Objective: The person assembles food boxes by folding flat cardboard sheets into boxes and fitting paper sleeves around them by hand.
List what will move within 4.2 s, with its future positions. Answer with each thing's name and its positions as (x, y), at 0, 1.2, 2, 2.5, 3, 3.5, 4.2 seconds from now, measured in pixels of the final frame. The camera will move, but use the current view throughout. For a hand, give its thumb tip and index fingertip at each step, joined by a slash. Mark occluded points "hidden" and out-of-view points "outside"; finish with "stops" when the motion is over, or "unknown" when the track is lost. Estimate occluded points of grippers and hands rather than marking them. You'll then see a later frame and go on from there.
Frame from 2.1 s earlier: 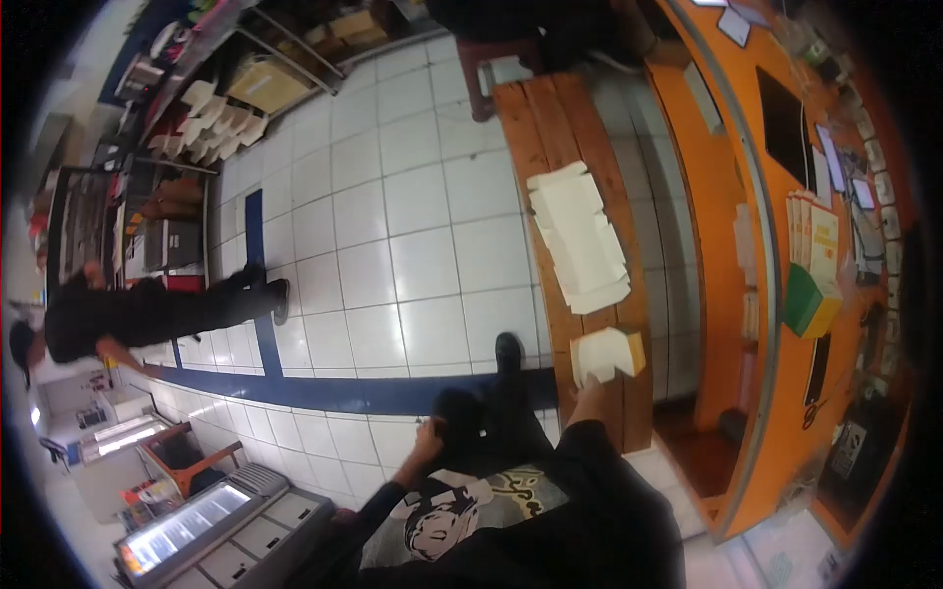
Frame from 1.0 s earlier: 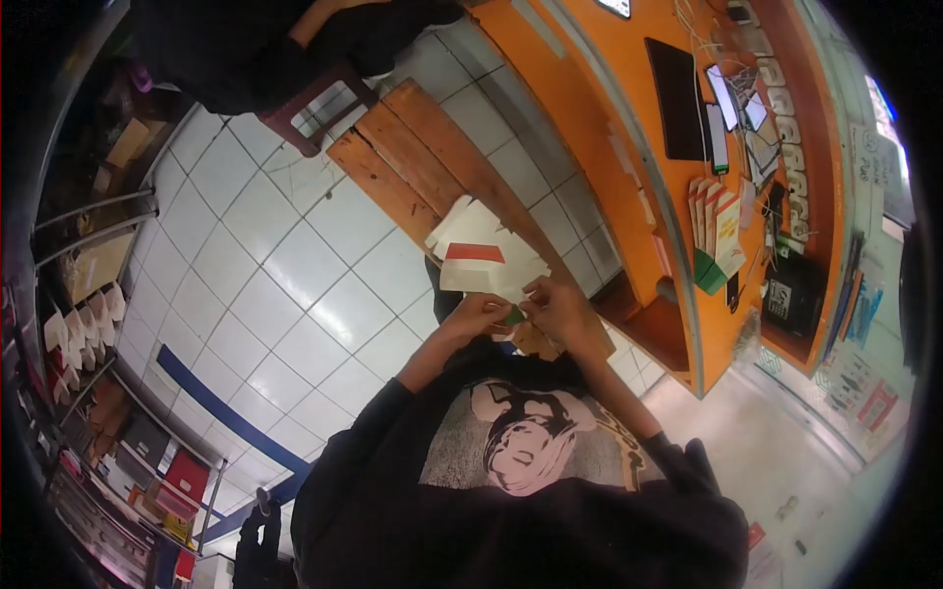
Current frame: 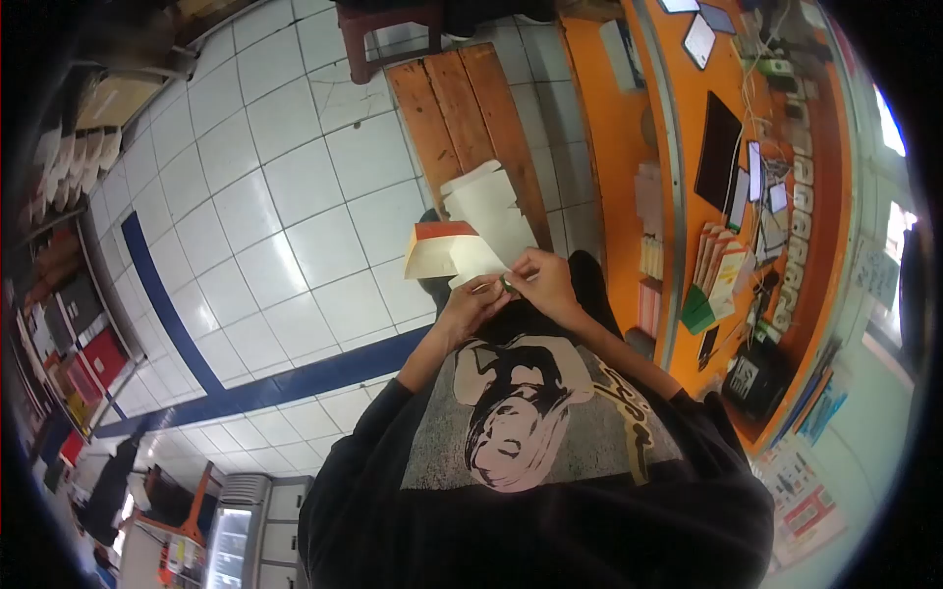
green, yellow and white cardboard food box: (454, 253) (534, 297) (532, 257) (556, 304) (595, 344) (680, 381) (706, 281)
left hand: (498, 283)/(503, 279) (544, 292)/(548, 283) (545, 293)/(534, 274) (535, 311)/(529, 309) (581, 358)/(582, 345) (667, 379)/(674, 383) (697, 277)/(707, 276)
right hand: (510, 276)/(517, 272) (569, 307)/(568, 294) (537, 274)/(530, 269) (555, 304)/(553, 296) (617, 320)/(624, 309) (674, 410)/(696, 379) (701, 306)/(721, 294)

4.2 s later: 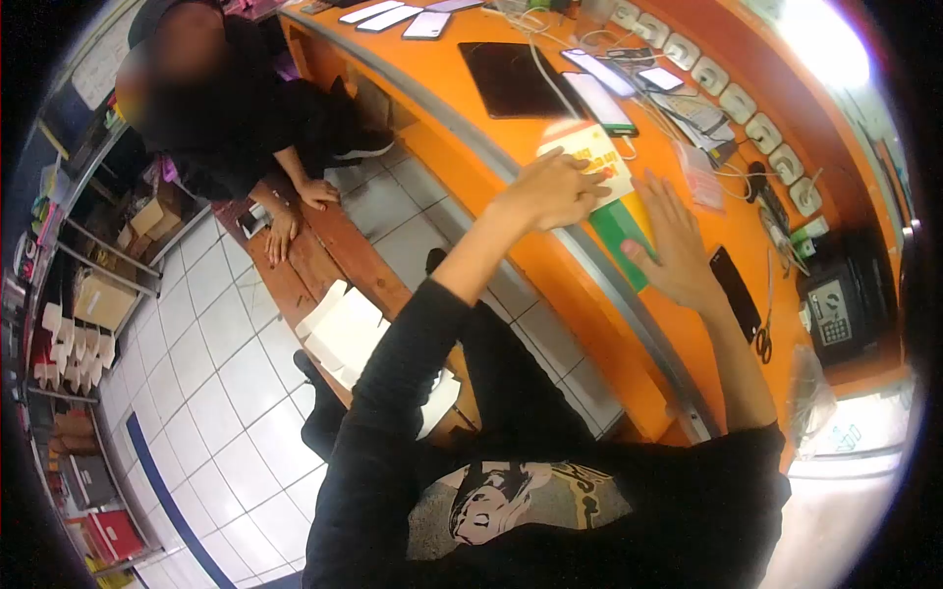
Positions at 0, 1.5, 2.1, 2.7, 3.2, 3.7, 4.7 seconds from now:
green, yellow and white cardboard food box: (607, 194) (653, 166) stops
printed cardboard box sheet: (358, 342) (337, 329) (319, 293) (287, 446) (300, 476) (331, 476) (307, 498)
printed cardboard box sheet: hidden hidden (256, 346) (256, 346) (290, 341) (291, 286) (256, 110)
stack of flat white cardboard sheets: (361, 346) (329, 331) (312, 354) stops
left hand: (586, 200)/(609, 190) (373, 365)/(361, 361) (343, 392)/(320, 378) (295, 495)/(283, 488) (313, 502)/(301, 495) (366, 478)/(354, 477) (344, 487)/(340, 481)
right hand: (634, 234)/(643, 183) (362, 309)/(354, 282) (343, 299)/(338, 283) (355, 322)/(353, 282) (350, 295)/(344, 285) (310, 256)/(307, 240) (344, 479)/(326, 478)

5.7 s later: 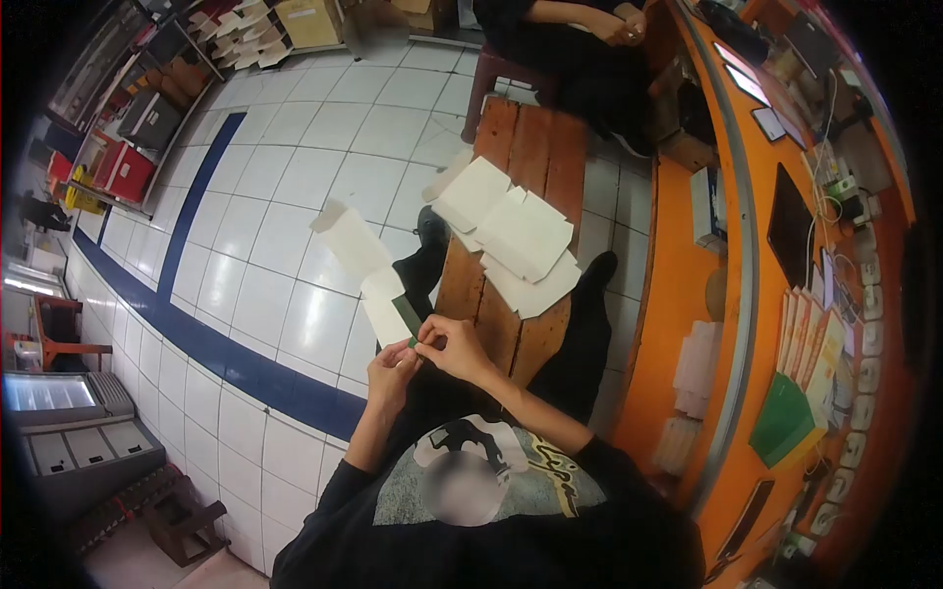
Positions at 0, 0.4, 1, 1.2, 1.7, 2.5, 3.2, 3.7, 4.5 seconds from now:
printed cardboard box sheet: (371, 277) (367, 283) (385, 272) (390, 269) (397, 268) (378, 282) (327, 368) (337, 372) (338, 353)
left hand: (412, 350)/(409, 341) (412, 355)/(410, 345) (402, 345)/(400, 337) (407, 344)/(400, 337) (423, 343)/(414, 338) (408, 327)/(404, 322) (394, 313)/(376, 295) (391, 314)/(388, 298) (406, 309)/(399, 302)
right hand: (419, 343)/(425, 337) (423, 351)/(427, 345) (419, 341)/(426, 332) (425, 336)/(430, 328) (441, 335)/(446, 329) (429, 343)/(423, 315) (398, 304)/(377, 283) (395, 304)/(377, 285) (413, 307)/(399, 285)

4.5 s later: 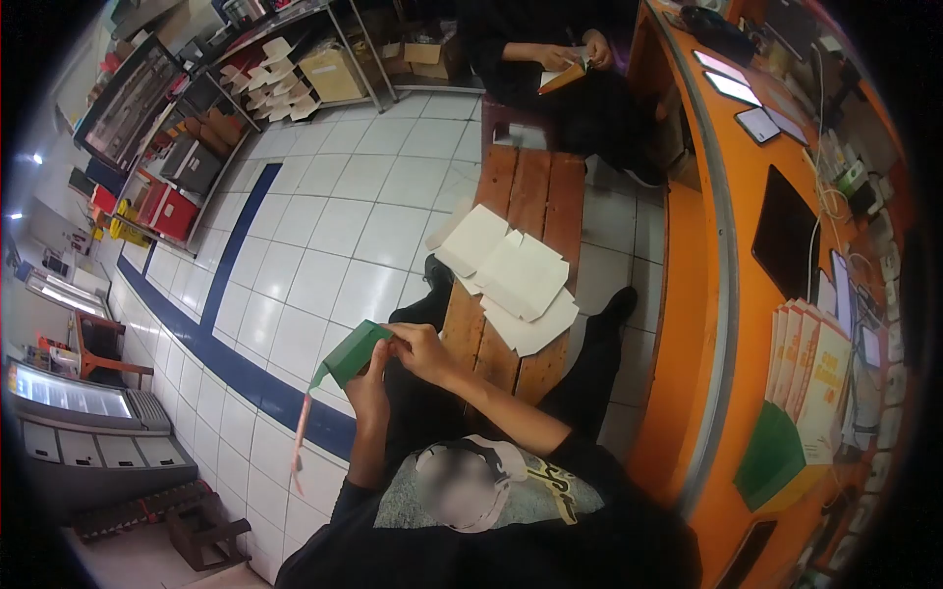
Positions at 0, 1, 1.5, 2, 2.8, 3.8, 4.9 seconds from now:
printed cardboard box sheet: (327, 375) (346, 376) (341, 349) (384, 313) (363, 354) (375, 351) (390, 336)
left hand: (382, 343)/(379, 337) (408, 354)/(400, 347) (400, 355)/(388, 342) (426, 371)/(419, 349) (374, 356)/(371, 351) (387, 352)/(381, 344) (420, 340)/(414, 331)
right hand: (392, 342)/(379, 323) (417, 355)/(407, 338) (425, 366)/(421, 333) (437, 389)/(420, 343) (429, 412)/(404, 381) (429, 398)/(415, 364) (444, 368)/(444, 332)

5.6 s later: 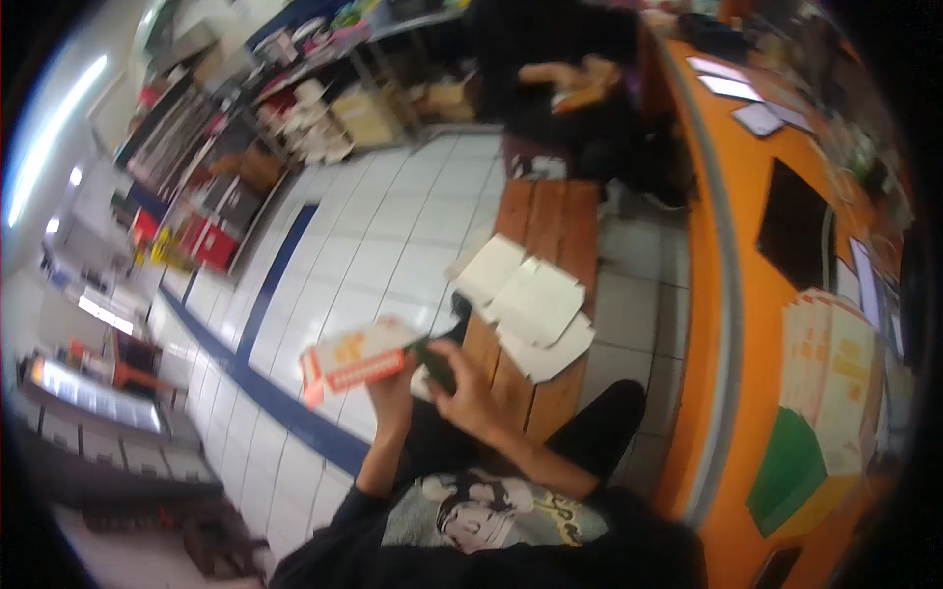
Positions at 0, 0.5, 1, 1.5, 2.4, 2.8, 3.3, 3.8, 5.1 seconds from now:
printed cardboard box sheet: (376, 361) (364, 351) (364, 370) (378, 379) (366, 374) (364, 380) (367, 382) (369, 373) (373, 368)
left hand: (412, 355)/(395, 334) (397, 361)/(391, 349) (417, 375)/(411, 363) (437, 383)/(433, 369) (408, 365)/(404, 351) (407, 371)/(387, 349) (401, 367)/(363, 340) (405, 359)/(384, 338) (414, 364)/(392, 345)
right hand: (431, 379)/(434, 345) (423, 383)/(425, 354) (438, 386)/(438, 356) (441, 382)/(449, 355) (429, 348)/(430, 344) (425, 355)/(430, 351) (425, 364)/(428, 353) (424, 374)/(422, 355) (425, 380)/(423, 360)

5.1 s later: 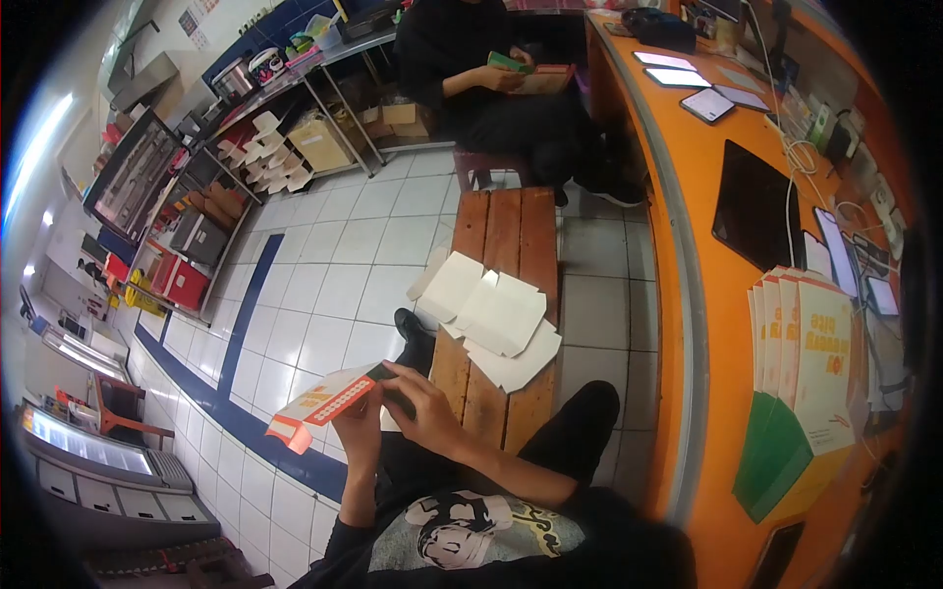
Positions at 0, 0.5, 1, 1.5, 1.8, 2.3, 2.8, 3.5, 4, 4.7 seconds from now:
printed cardboard box sheet: (339, 396) (340, 397) (340, 398) (317, 358) (316, 335) (336, 303) stops
printed cardboard box sheet: (533, 75) (533, 75) (533, 75) (533, 75) (533, 75) (533, 75) (455, 46) (491, 61) (465, 59) (441, 53)
left hand: (378, 389)/(355, 372) (379, 390)/(365, 379) (381, 388)/(369, 377) (348, 374)/(341, 368) (343, 339)/(334, 333) (354, 308)/(349, 306) (356, 307)/(352, 305) (360, 308)/(356, 307) (363, 308)/(360, 308) (344, 305)/(339, 303)
right hand: (390, 403)/(386, 384) (389, 405)/(387, 385) (391, 403)/(389, 383) (448, 308)/(439, 286) (528, 84)/(525, 69) (524, 63)/(514, 46) (513, 57)/(522, 55) (548, 62)/(556, 60) (536, 59)/(533, 53) (531, 65)/(528, 49)

